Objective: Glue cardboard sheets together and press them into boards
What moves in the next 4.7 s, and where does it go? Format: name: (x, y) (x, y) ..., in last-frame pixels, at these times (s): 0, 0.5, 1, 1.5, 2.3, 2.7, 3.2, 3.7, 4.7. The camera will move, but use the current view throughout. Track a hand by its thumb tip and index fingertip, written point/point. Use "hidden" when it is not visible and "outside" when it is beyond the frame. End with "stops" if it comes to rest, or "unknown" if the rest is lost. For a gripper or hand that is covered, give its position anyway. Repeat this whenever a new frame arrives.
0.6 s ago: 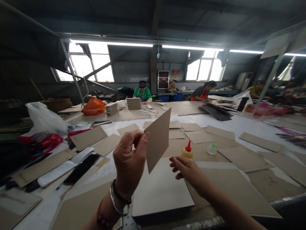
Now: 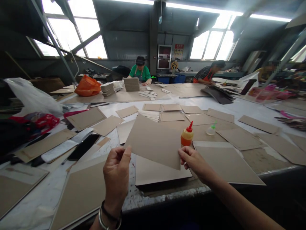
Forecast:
brown cardboard sheet: (155, 142) (160, 159) (159, 158) (159, 158) (160, 160) stops
left hand: (131, 148)/(128, 151) (139, 177)/(137, 185) (139, 175)/(136, 187) (139, 176)/(134, 189) (141, 177)/(134, 190) stops
right hand: (178, 150)/(180, 156) (181, 155)/(186, 161) (180, 155)/(185, 161) (181, 155)/(185, 161) (181, 157)/(185, 161) stops

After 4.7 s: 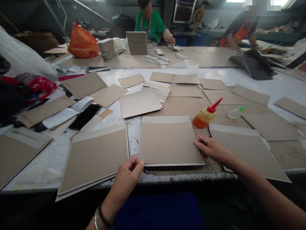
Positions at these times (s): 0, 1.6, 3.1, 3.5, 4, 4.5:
left hand: (145, 160)/(138, 170) (145, 160)/(138, 169) (147, 167)/(149, 154) stops

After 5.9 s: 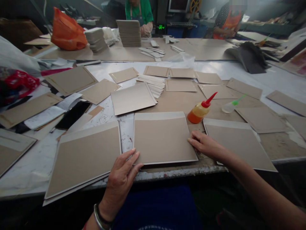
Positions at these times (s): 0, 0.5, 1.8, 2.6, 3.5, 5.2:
brown cardboard sheet: (163, 140) (161, 142) (162, 143) (165, 141) (163, 142) (175, 137)
pale grey backing board: (160, 116) (160, 116) (160, 116) (160, 116) (160, 116) (168, 108)
left hand: (140, 165)/(140, 154) (140, 166)/(141, 155) (139, 165)/(142, 154) (140, 165)/(143, 154) (141, 165)/(145, 154) (140, 157)/(135, 137)
right hand: (189, 140)/(195, 144) (189, 140)/(195, 143) (189, 138)/(193, 143) (189, 139)/(191, 144) (190, 141)/(191, 144) (192, 131)/(190, 124)

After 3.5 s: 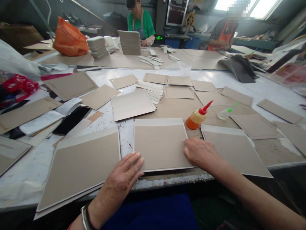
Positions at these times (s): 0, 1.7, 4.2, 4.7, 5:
brown cardboard sheet: (162, 148) (174, 142) (84, 154) stops
pale grey backing board: (159, 122) (165, 115) (69, 140) stops
brown cardboard sheet: (99, 96) (99, 96) (98, 95) (89, 85) (71, 70)
pale grey backing board: hidden (148, 131) (148, 131) (151, 136) (153, 140)
left hand: (140, 172)/(145, 160) (140, 164)/(135, 144) (93, 102)/(96, 105) (84, 90)/(85, 93) (59, 82)/(64, 87)
right hand: (188, 146)/(189, 150) (189, 136)/(188, 130) unknown

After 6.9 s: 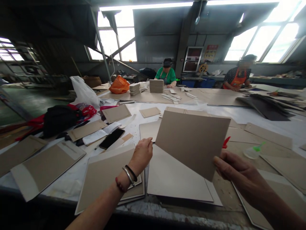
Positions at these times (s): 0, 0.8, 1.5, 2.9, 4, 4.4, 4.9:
brown cardboard sheet: (192, 142) (182, 158) (181, 165) (176, 172) stops
left hand: (151, 142)/(154, 139) (151, 168)/(152, 168) (150, 176)/(150, 176) (150, 177)/(148, 186) stops
right hand: (215, 160)/(223, 173) (209, 174)/(215, 183) (209, 182)/(210, 187) (202, 177)/(211, 187) (201, 179)/(209, 186) stops

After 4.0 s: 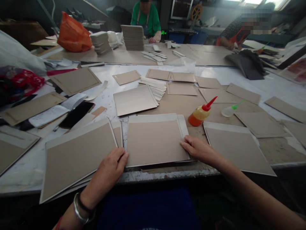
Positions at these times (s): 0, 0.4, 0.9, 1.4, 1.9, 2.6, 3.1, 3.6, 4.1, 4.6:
left hand: (129, 153)/(126, 161) (128, 153)/(127, 160) (127, 153)/(127, 159) (128, 153)/(128, 159) (130, 153)/(128, 156) (132, 152)/(127, 156) (132, 153)/(127, 154) (134, 153)/(128, 155) stops

